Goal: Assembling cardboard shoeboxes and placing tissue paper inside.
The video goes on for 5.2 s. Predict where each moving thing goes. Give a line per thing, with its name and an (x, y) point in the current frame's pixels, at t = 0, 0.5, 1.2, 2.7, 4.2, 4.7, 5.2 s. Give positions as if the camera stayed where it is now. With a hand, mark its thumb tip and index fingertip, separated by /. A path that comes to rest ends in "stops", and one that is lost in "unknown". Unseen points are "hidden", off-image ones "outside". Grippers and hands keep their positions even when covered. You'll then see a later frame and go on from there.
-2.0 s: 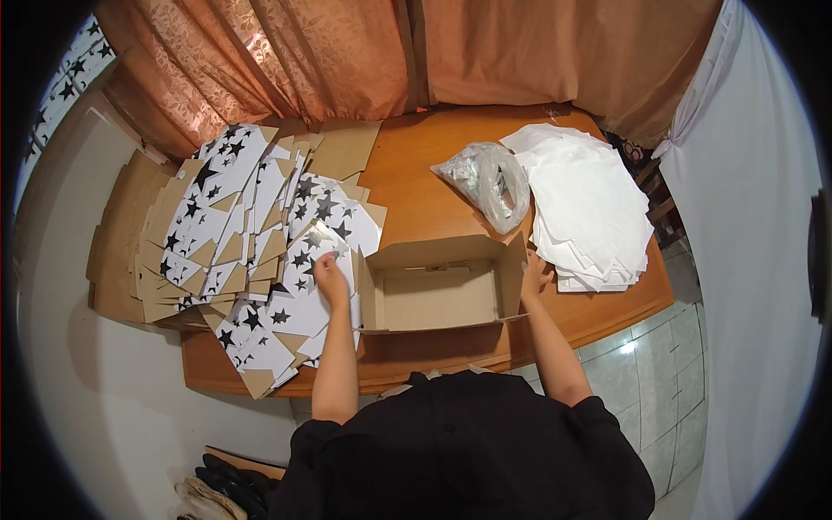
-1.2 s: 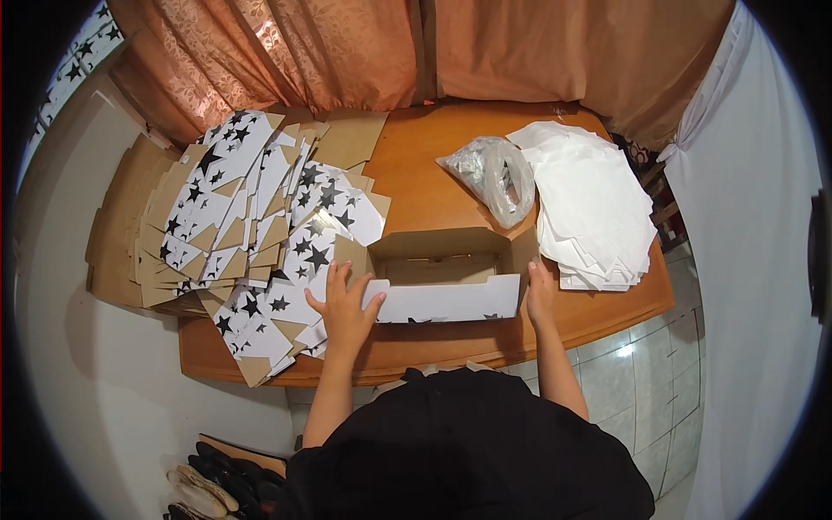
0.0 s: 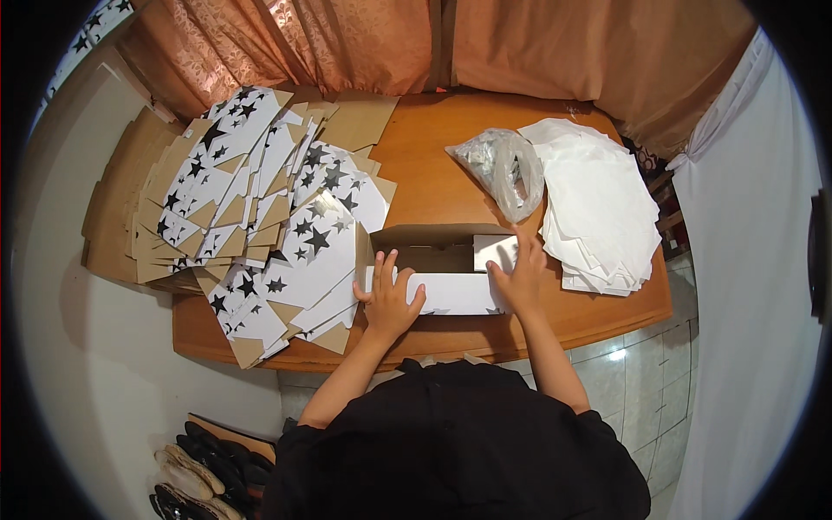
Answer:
white shoebox with black stars: (438, 273) (442, 271) (441, 268) (439, 269) (433, 261) (455, 269) (453, 266)
left hand: (420, 288)/(411, 275) (475, 280)/(470, 269) (475, 276)/(468, 276) (406, 261)/(369, 222) (335, 277)/(335, 227) (398, 323)/(387, 291) (423, 315)/(438, 299)
right hand: (493, 265)/(514, 228) (499, 261)/(518, 233) (493, 270)/(516, 230) (484, 267)/(506, 233) (532, 288)/(538, 238) (523, 313)/(529, 301) (510, 309)/(498, 292)

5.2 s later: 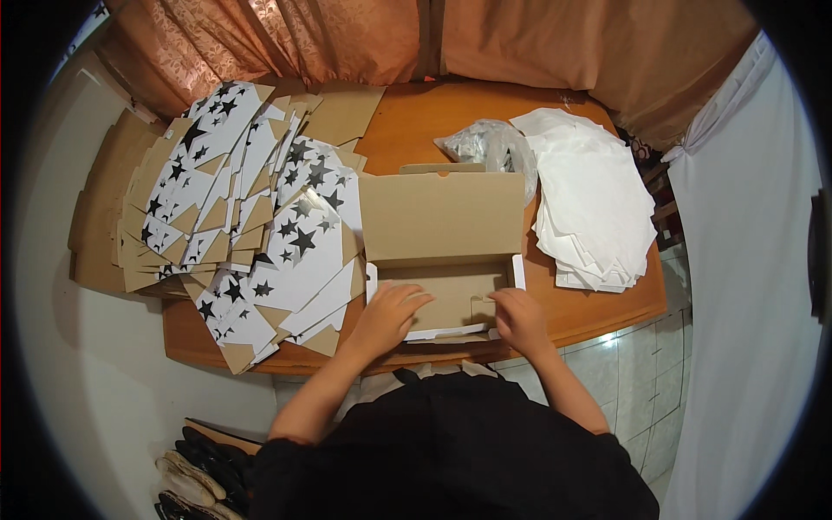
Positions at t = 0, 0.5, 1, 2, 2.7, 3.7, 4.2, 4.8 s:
white tissue paper sheet: (593, 194) (593, 194) (593, 194) (595, 198) (595, 203) (449, 258) (438, 271) (449, 272)
left hand: (413, 317)/(429, 300) (437, 331)/(446, 294) (440, 329)/(436, 280) (568, 283)/(565, 263) (557, 187)/(535, 190) (410, 344)/(407, 345) (406, 361)/(400, 362) (473, 299)/(492, 277)
right hand: (504, 310)/(491, 293) (451, 327)/(450, 288) (451, 322)/(444, 278) (595, 251)/(595, 250) (586, 274)/(584, 270) (480, 331)/(461, 303) (484, 335)/(460, 328) (514, 318)/(492, 312)

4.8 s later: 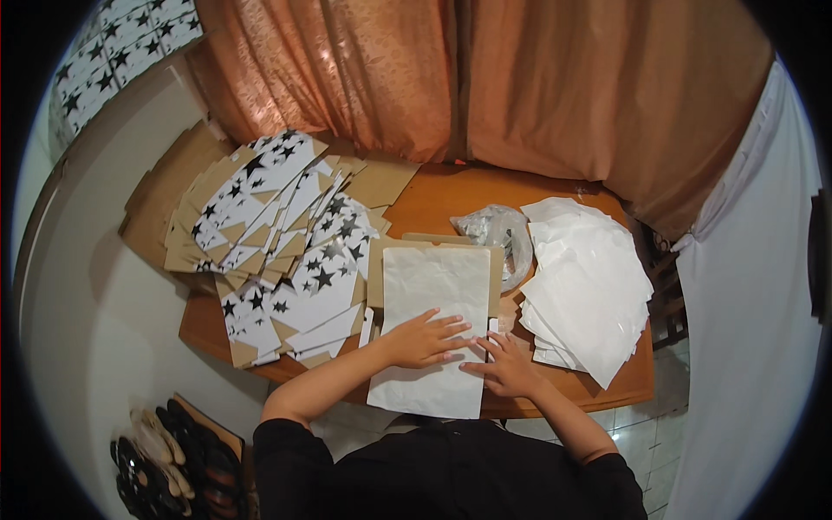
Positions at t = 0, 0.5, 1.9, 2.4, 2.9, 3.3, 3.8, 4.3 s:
white tissue paper sheet: (433, 328) (427, 349) (431, 348) (429, 354) (428, 349) (433, 354) stops
left hand: (446, 352)/(466, 337) (435, 370)/(454, 358) (417, 350)/(422, 334) (416, 340)/(430, 318) (412, 322)/(424, 312) (411, 359)/(413, 356) (450, 380)/(442, 347) (447, 376)/(440, 349)
right hand: (485, 379)/(463, 368) (461, 395)/(455, 386) (457, 343)/(463, 313) (461, 337)/(455, 330) (468, 337)/(464, 336) (479, 354)/(471, 349) (474, 348)/(466, 339) (500, 282)/(503, 273)

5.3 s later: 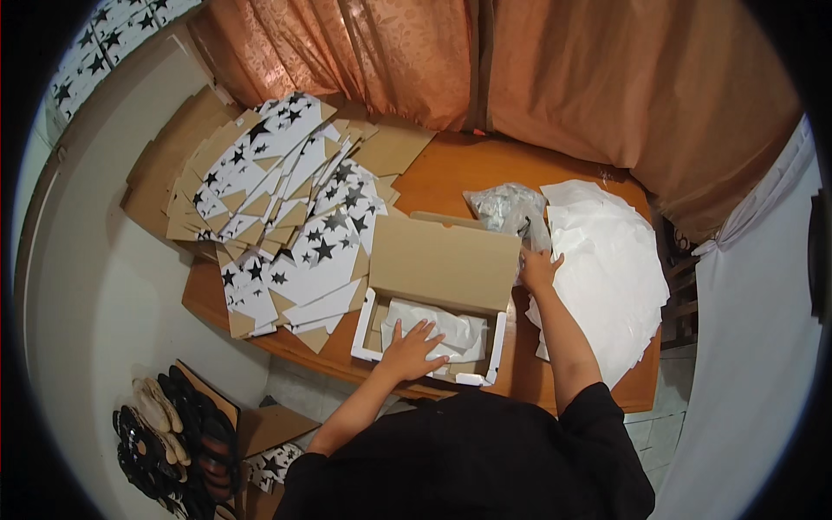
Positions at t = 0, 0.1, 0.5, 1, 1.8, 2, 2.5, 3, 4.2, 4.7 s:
white tissue paper sheet: (437, 331) (438, 330) (437, 331) (413, 331) (439, 308) hidden hidden hidden hidden hidden
small silica gel packet: hidden hidden (508, 275) (429, 328) (439, 306) hidden hidden hidden hidden hidden
left hand: (446, 360)/(441, 334) (447, 360)/(443, 334) (449, 359)/(443, 335) (427, 368)/(421, 347) (423, 346)/(415, 323) (420, 356)/(412, 337) (411, 343)/(385, 306) (411, 327)/(397, 300) (401, 328)/(385, 303) (390, 321)/(384, 300)
right hand: (524, 263)/(525, 258) (528, 265)/(528, 260) (509, 283)/(510, 275) (438, 333)/(436, 322) (499, 277)/(522, 265) (473, 330)/(509, 309) (460, 344)/(496, 308) (474, 333)/(481, 315) (479, 328)/(506, 290) (484, 336)/(501, 312)

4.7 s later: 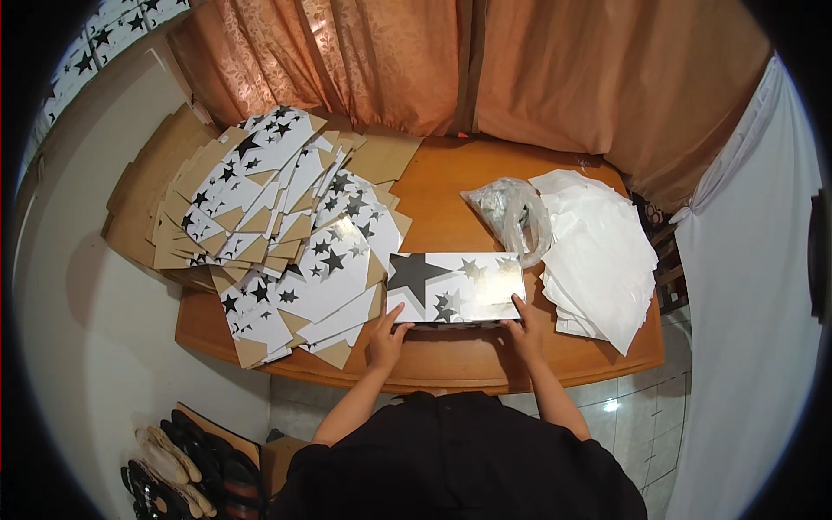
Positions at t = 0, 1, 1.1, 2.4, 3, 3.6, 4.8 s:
white shoebox with black stars: (455, 289) (289, 332) (247, 322) hidden hidden hidden hidden
left hand: (411, 325)/(402, 305) (198, 395)/(177, 367) (157, 388)/(134, 352) unknown
right hand: (503, 324)/(514, 298) (408, 390)/(402, 383) (377, 386)/(361, 379) unknown

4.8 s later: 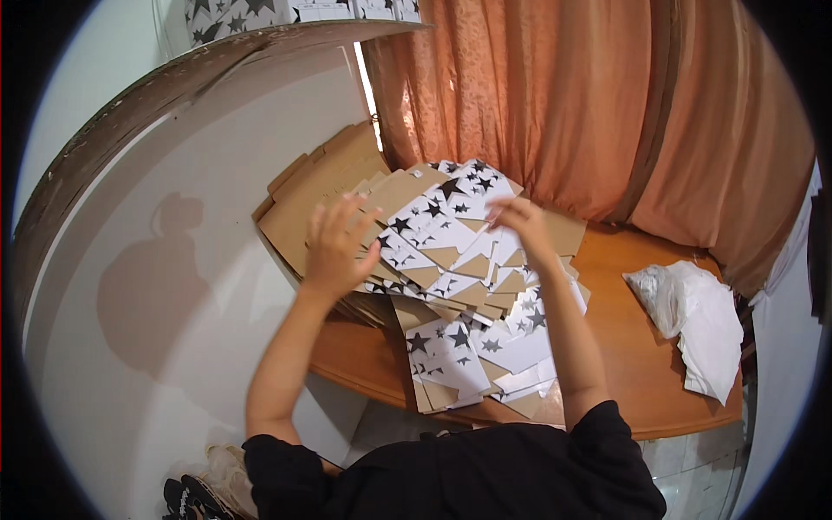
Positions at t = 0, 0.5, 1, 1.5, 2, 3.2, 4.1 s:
white shoebox with black stars: (429, 208) (436, 207) (450, 207) (495, 267) (583, 338) (630, 363) (605, 386)
left hand: (375, 243)/(383, 210) (433, 272)/(443, 248) (436, 239)/(442, 233) (439, 310)/(445, 305) (502, 360)/(506, 355) (569, 321)/(576, 319) (553, 337)/(561, 337)
right hand: (499, 212)/(490, 209) (455, 321)/(452, 318) (495, 321)/(492, 317) (582, 322)/(576, 318) (658, 328)/(645, 318) (672, 298)/(662, 300) (658, 363)/(651, 357)

